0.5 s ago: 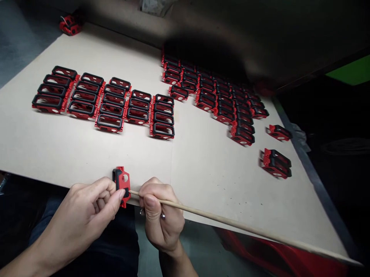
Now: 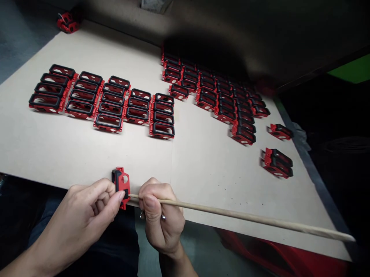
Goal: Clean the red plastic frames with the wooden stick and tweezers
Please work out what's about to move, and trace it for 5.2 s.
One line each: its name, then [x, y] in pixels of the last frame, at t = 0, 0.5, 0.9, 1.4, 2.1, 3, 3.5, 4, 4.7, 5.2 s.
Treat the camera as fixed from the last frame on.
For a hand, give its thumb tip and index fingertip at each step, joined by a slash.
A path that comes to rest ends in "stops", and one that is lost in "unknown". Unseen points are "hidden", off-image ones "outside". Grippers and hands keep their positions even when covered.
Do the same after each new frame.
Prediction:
wooden stick: [234, 215] [233, 211] [225, 215] [199, 213] [182, 219] [211, 223] [204, 220] [205, 235] [204, 234] [208, 234]
metal tweezers: [152, 217] [152, 215] [152, 212] [154, 211] [158, 222] [185, 232] [185, 230] [156, 224] stops
right hand: [146, 196]/[135, 204] [145, 195]/[136, 203] [147, 194]/[135, 198] [149, 195]/[136, 198] [155, 203]/[139, 189] [210, 228]/[174, 207] [182, 207]/[163, 197] [149, 204]/[137, 199] [152, 204]/[139, 205] [149, 202]/[138, 204]

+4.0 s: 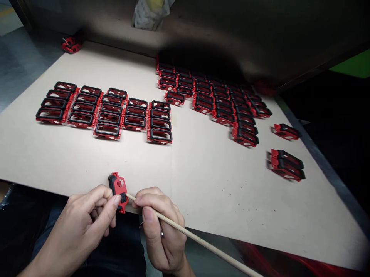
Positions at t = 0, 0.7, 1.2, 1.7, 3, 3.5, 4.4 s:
wooden stick: [199, 240] [198, 239] [203, 239] [212, 237] [190, 225] [184, 240] outside
metal tweezers: [151, 229] [153, 228] [153, 227] [155, 226] [167, 230] [172, 255] hidden
red and black plastic frame: [119, 192] [119, 192] [119, 192] [119, 192] hidden hidden [52, 261]
right hand: [145, 209]/[132, 204] [148, 209]/[135, 210] [145, 207]/[135, 209] [150, 207]/[137, 209] [170, 210]/[155, 199] [166, 222]/[151, 211] [55, 265]/outside

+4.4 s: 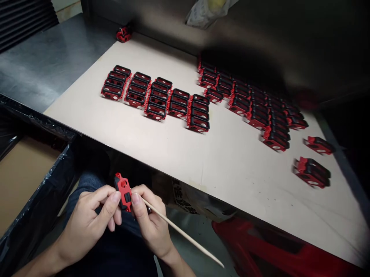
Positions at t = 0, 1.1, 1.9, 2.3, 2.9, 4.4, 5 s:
wooden stick: [179, 229] [150, 229] [114, 182] [106, 181] [101, 174] [113, 192] [111, 186]
metal tweezers: hidden hidden hidden [138, 208] [143, 194] [135, 228] [142, 211]
red and black plastic frame: [124, 192] [108, 210] [104, 209] [100, 204] [104, 200] [115, 214] [116, 212]
left hand: [122, 193]/[121, 215] [100, 242]/[116, 184] [97, 242]/[115, 183] [98, 235]/[110, 178] [106, 224]/[108, 177] [122, 234]/[130, 189] [122, 239]/[125, 185]
right hand: [132, 192]/[126, 208] [132, 205]/[119, 201] [113, 200]/[125, 216] [117, 208]/[127, 201] [132, 193]/[130, 181] [124, 231]/[125, 220] [144, 215]/[139, 209]

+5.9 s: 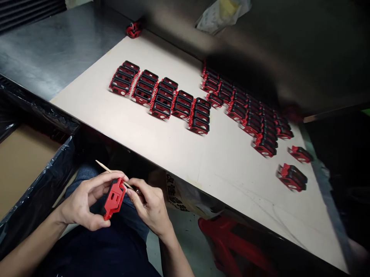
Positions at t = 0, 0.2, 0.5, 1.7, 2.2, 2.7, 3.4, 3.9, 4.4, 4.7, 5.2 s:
wooden stick: [117, 178] [143, 172] [159, 169] [248, 166] [204, 166] [186, 173] [176, 182] [172, 178] [160, 175] [162, 175] [174, 178]
metal tweezers: [145, 203] [154, 197] [172, 200] [236, 193] [199, 197] [180, 195] [157, 192] [157, 190] [159, 189] stops
red and black plastic frame: [114, 199] [115, 180] [90, 100] [93, 96] stops
red and black plastic frame: [160, 112] [160, 112] [160, 112] [160, 151] [159, 172] [150, 178] [142, 179] [135, 181] stops
left hand: [112, 229]/[123, 176] [110, 193]/[120, 158] [95, 112]/[96, 90] [170, 157]/[156, 167] [165, 178]/[157, 188] [157, 177]/[157, 178] [151, 164]/[154, 178] [145, 160]/[149, 174] [137, 200]/[144, 167] [135, 201]/[146, 166] [131, 194]/[148, 169]
right hand: [127, 187]/[126, 188] [140, 183]/[137, 192] [159, 182]/[154, 190] [223, 166]/[197, 176] [187, 174]/[165, 180] [173, 177]/[156, 186] [148, 185]/[139, 193] [151, 183]/[141, 195] [158, 174]/[148, 188] [158, 176]/[148, 189] [158, 183]/[144, 192]

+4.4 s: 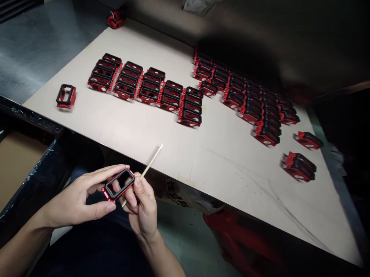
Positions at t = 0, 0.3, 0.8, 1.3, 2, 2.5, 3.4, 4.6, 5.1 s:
wooden stick: [143, 175] [144, 175] [156, 178] [165, 191] [143, 171] [139, 169] [164, 236] [174, 231] [214, 205]
metal tweezers: [141, 191] [141, 191] [143, 190] [139, 198] hidden hidden [146, 237] [144, 228] [170, 218]
red and black plastic frame: [119, 185] [118, 186] [117, 186] [115, 184] [115, 191] [114, 192] [110, 186] [112, 187] [112, 189]
left hand: [117, 204]/[127, 167] [115, 206]/[126, 167] [111, 198]/[128, 170] [130, 186]/[133, 177] [116, 209]/[125, 169] [114, 217]/[122, 173] [118, 203]/[107, 170] [117, 204]/[111, 171] unknown
right hand: [137, 174]/[132, 190] [137, 177]/[132, 190] [137, 184]/[127, 194] [127, 190]/[117, 194] [128, 173]/[122, 191] [127, 171]/[117, 189] [137, 214]/[123, 206] [136, 206]/[121, 201] [175, 199]/[154, 202]

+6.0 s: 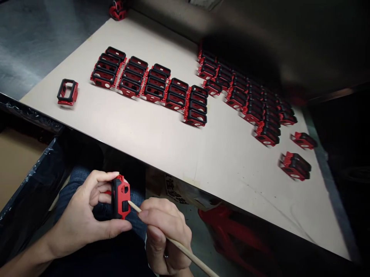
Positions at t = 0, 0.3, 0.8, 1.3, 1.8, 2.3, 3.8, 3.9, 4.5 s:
wooden stick: [176, 243] [225, 251] [214, 229] [205, 246] [209, 246] [209, 247] hidden [192, 226] [157, 230]
metal tweezers: [166, 255] [177, 257] [157, 237] [164, 244] [171, 245] [160, 242] hidden [176, 228] hidden
left hand: [126, 219]/[117, 177] [125, 215]/[115, 175] [128, 215]/[116, 174] [128, 215]/[112, 177] [125, 209]/[110, 176] [126, 210]/[111, 177] [133, 231]/[115, 180] [129, 228]/[114, 179] [127, 210]/[121, 174]
right hand: [154, 227]/[137, 219] [165, 225]/[145, 223] [147, 215]/[133, 215] [145, 214]/[134, 214] [157, 213]/[149, 212] [146, 209]/[136, 209] unknown

